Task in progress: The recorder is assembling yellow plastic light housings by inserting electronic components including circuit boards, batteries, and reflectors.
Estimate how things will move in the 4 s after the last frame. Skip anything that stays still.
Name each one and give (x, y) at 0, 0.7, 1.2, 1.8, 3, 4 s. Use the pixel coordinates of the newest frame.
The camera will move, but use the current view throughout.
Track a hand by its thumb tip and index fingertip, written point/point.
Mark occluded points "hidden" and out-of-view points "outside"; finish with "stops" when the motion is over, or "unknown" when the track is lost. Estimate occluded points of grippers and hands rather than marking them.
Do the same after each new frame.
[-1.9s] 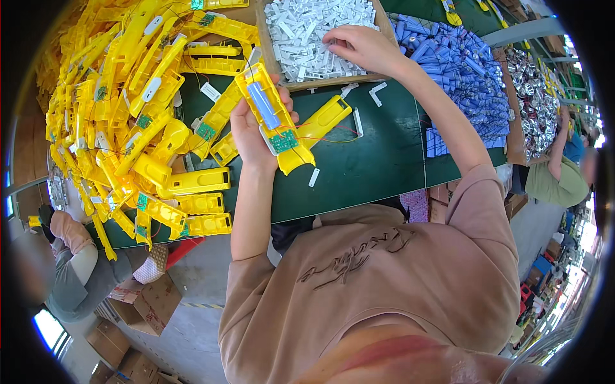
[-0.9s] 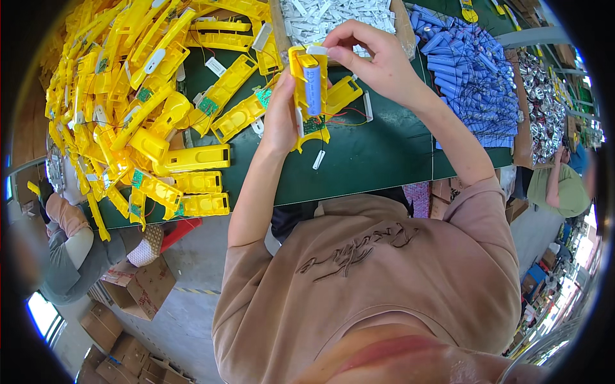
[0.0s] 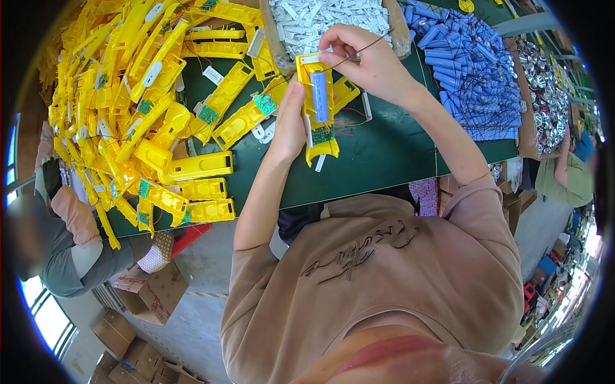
yellow light housing with blue battery: (318, 104) (328, 94) outside outside stops
yellow light housing: hidden hidden outside (461, 3) (462, 1) outside
small white plastic clip: (311, 60) (307, 48) hidden hidden hidden hidden
left hand: (292, 80)/(317, 72) (293, 73)/(314, 63) (325, 124)/(321, 89) (321, 127)/(313, 93) (319, 129)/(312, 96) (331, 125)/(322, 88)
right hand: (324, 58)/(323, 50) (340, 99)/(332, 60) outside outside outside outside

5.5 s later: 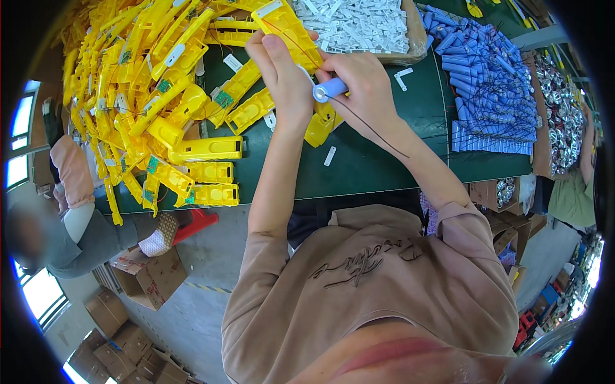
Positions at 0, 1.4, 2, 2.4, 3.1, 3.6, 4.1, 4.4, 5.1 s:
yellow light housing: (288, 40) (309, 33) (333, 36) (320, 35) (343, 41) (363, 52) (361, 58) (361, 59) (354, 54)
blue cylindrical battery: (330, 89) (330, 85) (338, 80) (340, 83) (369, 49) (382, 54) (371, 51) (368, 50) (358, 38)
left hand: (265, 37)/(281, 23) (315, 43)/(313, 27) (334, 45)/(339, 32) (330, 51)/(326, 36) (354, 63)/(347, 32) (370, 78)/(364, 44) (373, 79)/(368, 48) (371, 73)/(369, 47) (362, 61)/(361, 45)
right hand: (318, 84)/(327, 76) (327, 79)/(338, 70) (334, 69)/(346, 67) (334, 76)/(345, 65) (378, 46)/(368, 35) (385, 49)/(386, 41) (373, 49)/(389, 26) (376, 42)/(384, 22) (402, 83)/(405, 79)

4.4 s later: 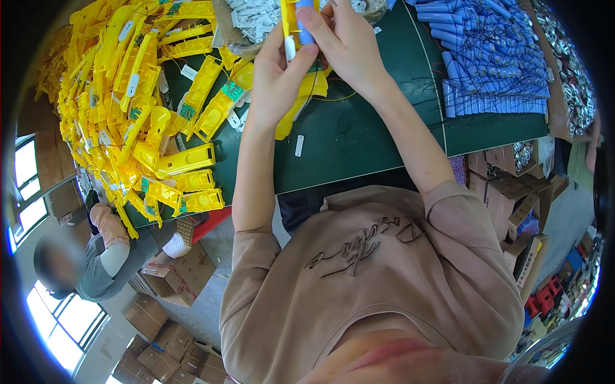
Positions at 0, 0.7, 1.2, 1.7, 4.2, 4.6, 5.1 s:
yellow light housing: (300, 34) (291, 31) (346, 44) (347, 49) hidden hidden hidden
yellow light housing: (302, 99) (302, 99) hidden hidden outside (199, 33) (239, 50)
blue cylindrical battery: (306, 21) (289, 12) (354, 42) (354, 46) hidden hidden hidden
small white plastic clip: hidden (366, 43) (363, 0) outside hidden hidden hidden
left hand: (315, 46)/(308, 17) (300, 36)/(298, 18) (350, 73)/(341, 27) (349, 78)/(349, 37) (235, 44)/(261, 24) (160, 51)/outside (220, 41)/(245, 17)
right hand: (309, 9)/outside (371, 46)/(374, 41) (381, 6)/outside (366, 1)/outside unknown

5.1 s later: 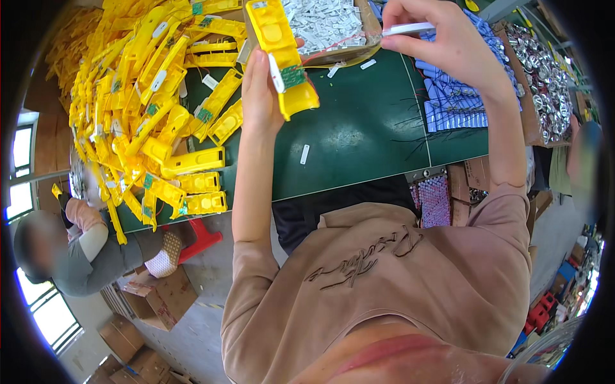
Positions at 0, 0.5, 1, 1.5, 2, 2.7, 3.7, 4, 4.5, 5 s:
yellow light housing: (282, 58) (312, 62) (336, 77) (327, 73) (311, 65) (293, 60) (265, 63) (262, 68) (278, 68) (338, 79)
small white plastic clip: (333, 70) (333, 70) (333, 70) (333, 70) (333, 70) (333, 70) (333, 70) (334, 72) (334, 76) (353, 54)
left hand: (259, 52)/(278, 37) (304, 70)/(312, 54) (311, 77)/(330, 76) (307, 71)/(318, 59) (315, 80)/(303, 60) (293, 73)/(286, 58) (276, 72)/(270, 57) (265, 72)/(262, 57) (279, 70)/(279, 55) (335, 104)/(333, 70)
right hand: (392, 43)/(383, 26) (341, 33)/(326, 15) (359, 32)/(330, 40) (327, 55)/(317, 41) (322, 65)/(326, 59) (308, 80)/(313, 77) (302, 100)/(291, 82) (338, 87)/(324, 73) (344, 78)/(337, 69) (364, 58)/(363, 49)

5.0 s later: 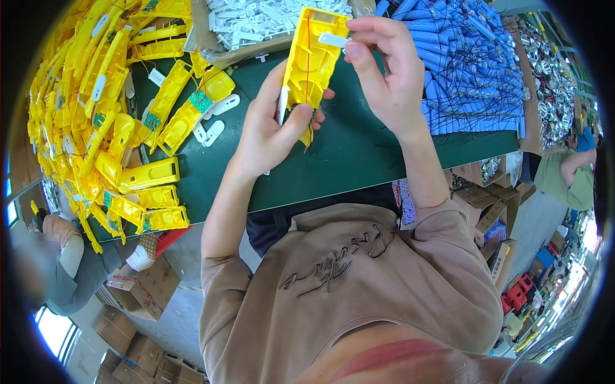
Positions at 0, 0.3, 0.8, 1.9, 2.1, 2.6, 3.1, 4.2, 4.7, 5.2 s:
yellow light housing: (310, 72) (311, 69) (317, 76) (305, 79) (305, 79) (310, 76) (298, 74) outside outside outside
yellow light housing: (194, 111) (194, 111) (194, 111) (194, 111) (194, 111) (194, 111) (194, 111) (194, 111) (201, 117) (176, 71)
blue cylindrical battery: hidden hidden hidden (378, 34) (382, 45) (323, 68) (307, 59) outside hidden hidden
small white plastic clip: (333, 40) (338, 39) (342, 34) (326, 25) (325, 23) (324, 20) (304, 19) hidden hidden hidden
left hand: (305, 106)/(303, 58) (303, 103)/(300, 58) (307, 105)/(309, 64) (306, 97)/(313, 66) (306, 96)/(312, 64) (315, 94)/(315, 62) (306, 87)/(303, 61) (238, 98)/(229, 55) (201, 136)/(187, 105) (196, 108)/(152, 67)
right hand: (348, 46)/(348, 33) (354, 43)/(354, 34) (349, 39)/(352, 31) (380, 30)/(381, 14) (381, 47)/(380, 20) (325, 70)/(326, 41) (303, 63)/(306, 35) outside outside unknown

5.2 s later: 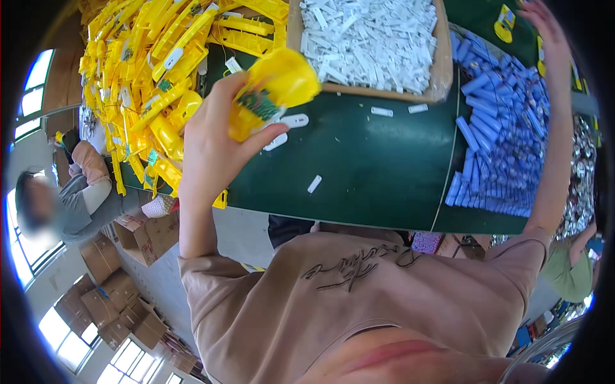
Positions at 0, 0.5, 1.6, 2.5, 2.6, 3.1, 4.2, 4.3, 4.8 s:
yellow light housing: (269, 94) (312, 175) (289, 99) (354, 87) (373, 106) (365, 121) (327, 85) (327, 87) (303, 83)
left hand: (276, 128)/(246, 78) (287, 181)/(271, 152) (261, 77)/(298, 64) (342, 102)/(345, 88) (357, 118)/(358, 102) (329, 108)/(366, 115) (299, 87)/(316, 62) (298, 88)/(313, 61) (286, 84)/(300, 61)
right hand: (518, 21)/outside (341, 176)/(326, 143) (445, 185)/(426, 138) (409, 76)/(403, 106) (415, 74)/(404, 95) (398, 89)/(391, 80) (341, 116)/(347, 108) (342, 114)/(347, 108) (364, 123)/(354, 119)

